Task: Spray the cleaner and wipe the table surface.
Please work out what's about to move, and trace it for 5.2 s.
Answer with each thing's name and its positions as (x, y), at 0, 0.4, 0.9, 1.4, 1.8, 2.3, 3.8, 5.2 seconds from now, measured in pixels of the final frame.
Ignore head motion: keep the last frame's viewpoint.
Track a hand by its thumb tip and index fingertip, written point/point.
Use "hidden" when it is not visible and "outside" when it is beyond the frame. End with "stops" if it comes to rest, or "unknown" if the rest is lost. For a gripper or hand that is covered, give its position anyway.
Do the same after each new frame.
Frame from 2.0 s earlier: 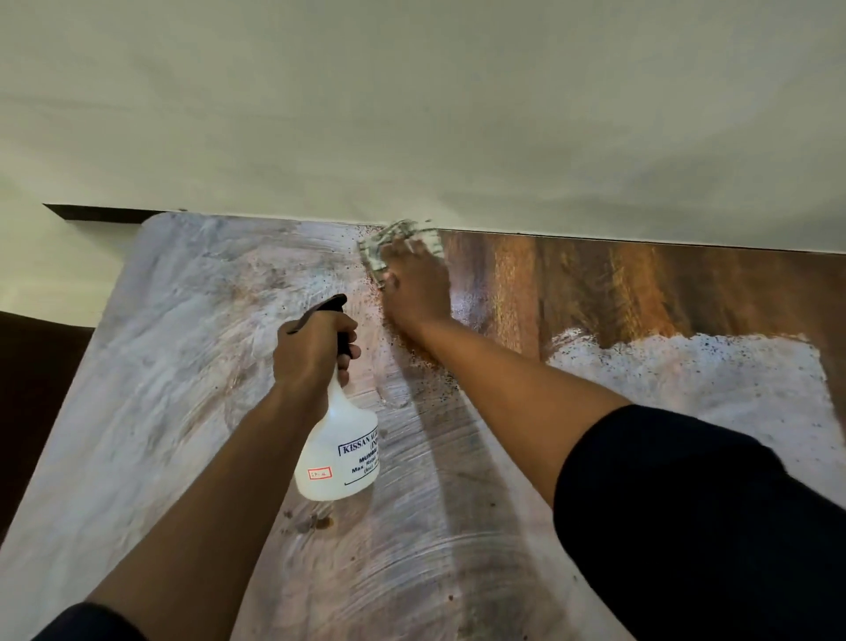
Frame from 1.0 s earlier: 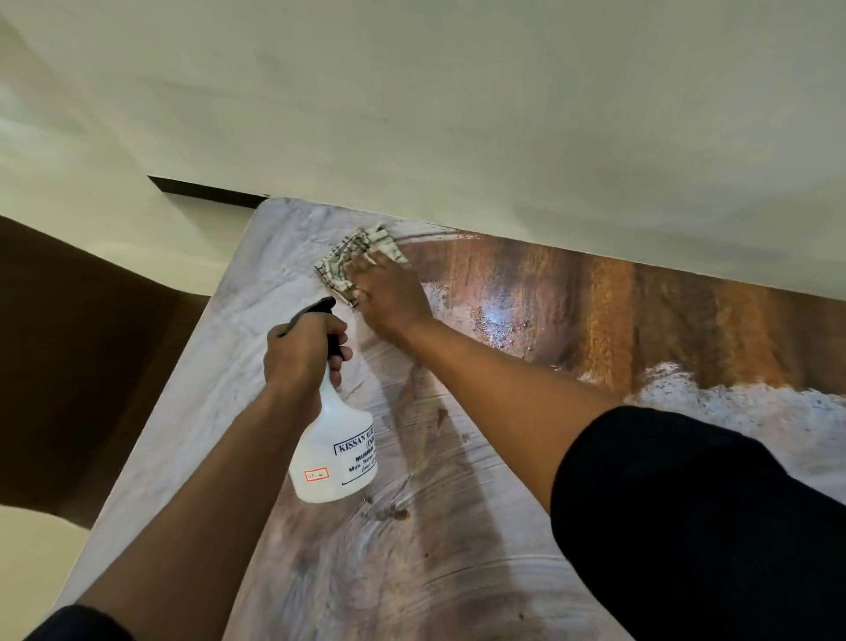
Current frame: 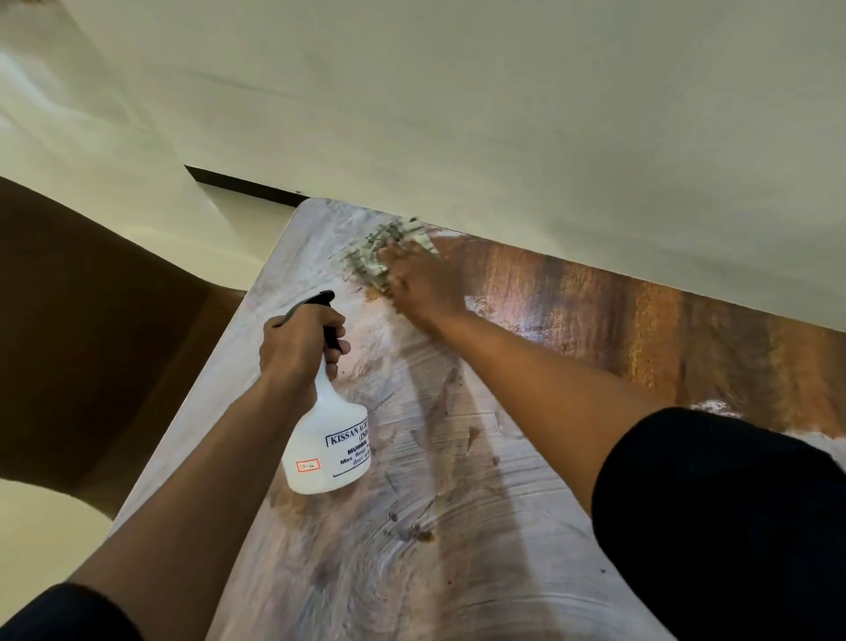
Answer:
white spray bottle with black nozzle: (328, 424) (299, 407) (267, 424) (250, 428) (262, 434) (251, 444) (260, 526) outside
folded checkered cloth: (387, 251) (473, 238) (298, 261) (398, 225) (362, 221) (281, 239) (233, 342) (309, 330)
left hand: (336, 321)/(339, 305) (301, 307)/(300, 296) (271, 322)/(273, 303) (262, 320)/(267, 319) (269, 330)/(274, 333) (254, 336)/(257, 344) (244, 410)/(250, 418) (137, 548)/(142, 563)
right hand: (396, 266)/(383, 251) (460, 257)/(459, 235) (306, 283)/(293, 260) (390, 244)/(381, 225) (358, 236)/(357, 215) (276, 261)/(267, 237) (247, 381)/(222, 361) (301, 359)/(296, 329)

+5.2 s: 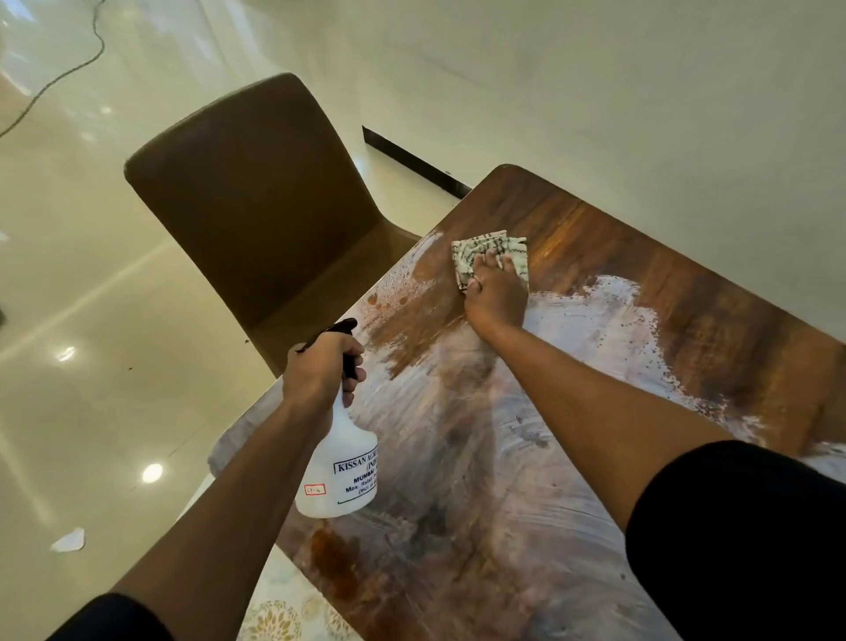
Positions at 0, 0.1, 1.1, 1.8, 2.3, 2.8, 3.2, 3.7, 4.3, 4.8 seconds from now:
white spray bottle with black nozzle: (338, 449) (334, 444) (306, 456) (278, 555) (261, 574) (243, 611) (237, 633) outside outside outside
folded checkered cloth: (489, 259) (452, 261) (365, 300) (346, 340) (431, 311) (300, 369) (368, 301) (279, 435) (316, 401) (305, 389)
left hand: (356, 351)/(358, 361) (358, 347)/(361, 355) (327, 354)/(331, 363) (295, 435)/(302, 448) (270, 448)/(277, 460) (260, 475)/(264, 479) (253, 489)/(253, 488) (235, 516)/(241, 522) (216, 543)/(203, 534) (228, 568)/(238, 561)
right hand: (476, 279)/(476, 256) (445, 286)/(442, 260) (365, 324)/(350, 296) (348, 375)/(330, 343) (430, 334)/(428, 307) (300, 409)/(288, 378) (366, 326)/(362, 297) (296, 480)/(269, 452) (312, 439)/(304, 411) (310, 425)/(298, 393)

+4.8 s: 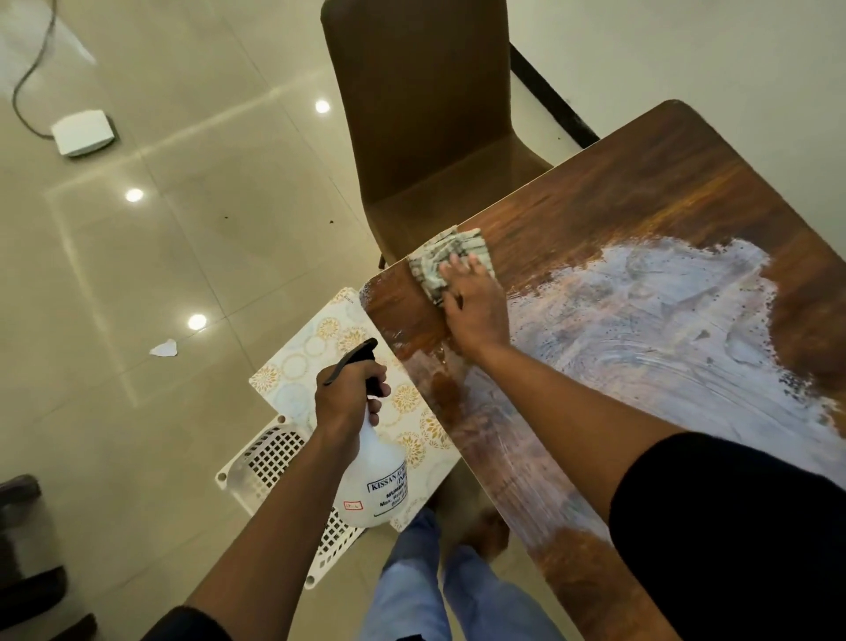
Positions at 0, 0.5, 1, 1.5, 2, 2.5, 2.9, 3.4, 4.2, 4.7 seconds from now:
white spray bottle with black nozzle: (370, 463) (362, 469) (382, 474) (380, 492) (377, 511) (364, 552) (392, 576) (405, 616) (396, 583) (433, 588)
folded checkered cloth: (451, 260) (377, 289) (486, 281) (433, 352) (430, 343) (503, 371) (565, 479) (490, 424) (490, 425) (565, 527)
left hand: (380, 373)/(385, 371) (371, 378)/(376, 375) (393, 382)/(398, 385) (401, 401)/(407, 402) (397, 416)/(402, 406) (430, 485)/(430, 481) (457, 507)/(462, 490) (441, 515)/(455, 516) (441, 490)/(454, 490) (512, 537)/(502, 544)
right hand: (448, 292)/(443, 262) (389, 314)/(365, 291) (471, 316)/(472, 286) (441, 403)/(425, 373) (430, 387)/(420, 354) (501, 416)/(499, 381) (537, 532)/(555, 485) (459, 470)/(477, 430) (454, 475)/(474, 433) (537, 584)/(547, 542)

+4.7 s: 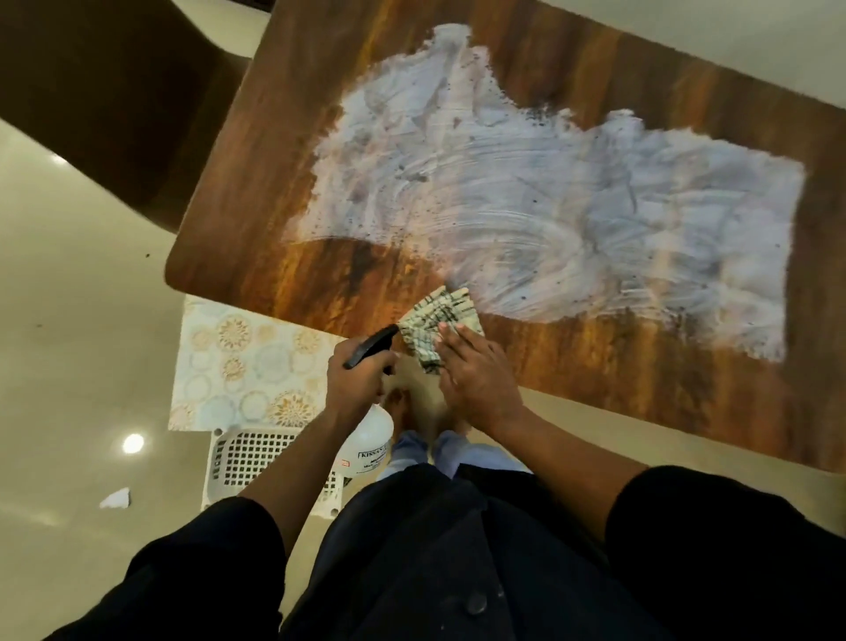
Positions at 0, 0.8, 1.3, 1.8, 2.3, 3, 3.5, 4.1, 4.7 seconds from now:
white spray bottle with black nozzle: (364, 426) (399, 418) (488, 423) (542, 440) (621, 444) (685, 436) (679, 411) (650, 370) (668, 340)
folded checkered cloth: (440, 324) (456, 312) (634, 355) (595, 353) (781, 420) (788, 414) (790, 369) (811, 364) (719, 332)
left hand: (392, 354)/(394, 364) (443, 356)/(441, 365) (530, 366)/(525, 378) (589, 383)/(574, 385) (678, 403)/(661, 411) (749, 403)/(742, 412) (726, 363)/(726, 372) (702, 324)/(703, 324) (735, 307)/(728, 318)
right hand: (443, 372)/(439, 344) (448, 361)/(445, 340) (620, 395)/(627, 371) (585, 398)/(580, 371) (763, 457)/(770, 435) (770, 452)/(777, 429) (764, 390)/(772, 366) (787, 379)/(798, 365) (702, 367)/(705, 344)

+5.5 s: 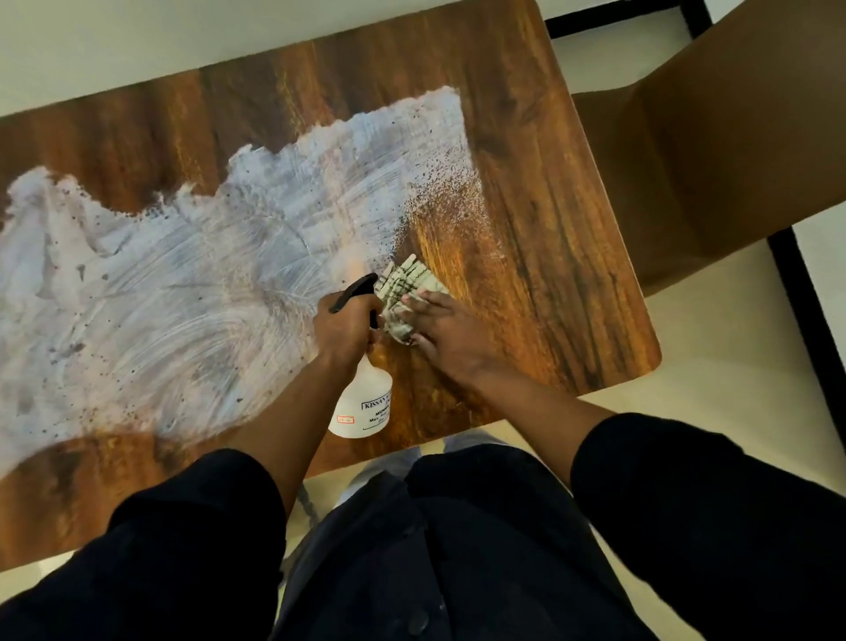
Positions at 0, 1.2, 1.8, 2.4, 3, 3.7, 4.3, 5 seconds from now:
white spray bottle with black nozzle: (362, 385) (387, 318) (369, 280) (364, 268) (381, 259) (355, 272) (359, 298) (342, 367)
folded checkered cloth: (410, 293) (484, 178) (458, 147) (481, 102) (452, 103) (395, 106) (357, 163) (360, 230)
left hand: (376, 312)/(381, 314) (396, 243)/(398, 246) (373, 198)/(365, 174) (362, 187)/(357, 164) (387, 180)/(388, 159) (353, 195)/(354, 180) (354, 217)/(354, 208) (335, 286)/(336, 269)
right hand: (418, 339)/(404, 313) (464, 213)/(468, 188) (443, 182)/(448, 156) (473, 132)/(475, 109) (456, 138)/(451, 114) (402, 138)/(394, 115) (371, 196)/(349, 177) (377, 268)/(351, 247)

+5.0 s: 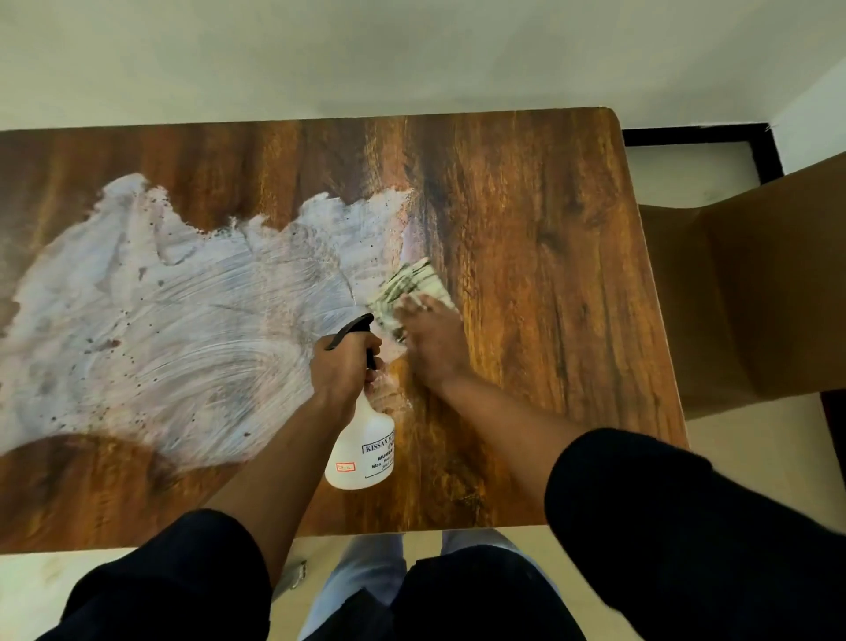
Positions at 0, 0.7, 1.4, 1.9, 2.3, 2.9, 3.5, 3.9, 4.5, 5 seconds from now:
white spray bottle with black nozzle: (361, 432) (277, 481) (239, 466) (235, 439) (256, 410) (265, 386) (256, 379) (263, 361) (253, 377) (214, 395)
folded checkered cloth: (410, 295) (378, 357) (365, 367) (387, 300) (337, 297) (388, 240) (399, 194) (311, 224) (368, 177) (323, 197)
left hand: (374, 347)/(379, 330) (306, 394)/(314, 381) (265, 381)/(267, 386) (259, 357)/(266, 354) (279, 335)/(282, 329) (283, 313)/(291, 304) (271, 303)/(277, 309) (273, 287)/(277, 295) (255, 302)/(263, 295) (215, 315)/(226, 309)
right hand: (417, 334)/(397, 308) (369, 400)/(366, 365) (357, 406)/(350, 375) (380, 336)/(383, 307) (335, 342)/(325, 312) (377, 275)/(378, 250) (395, 222)/(397, 198) (302, 262)/(296, 241) (363, 209)/(356, 179) (331, 213)/(323, 193)

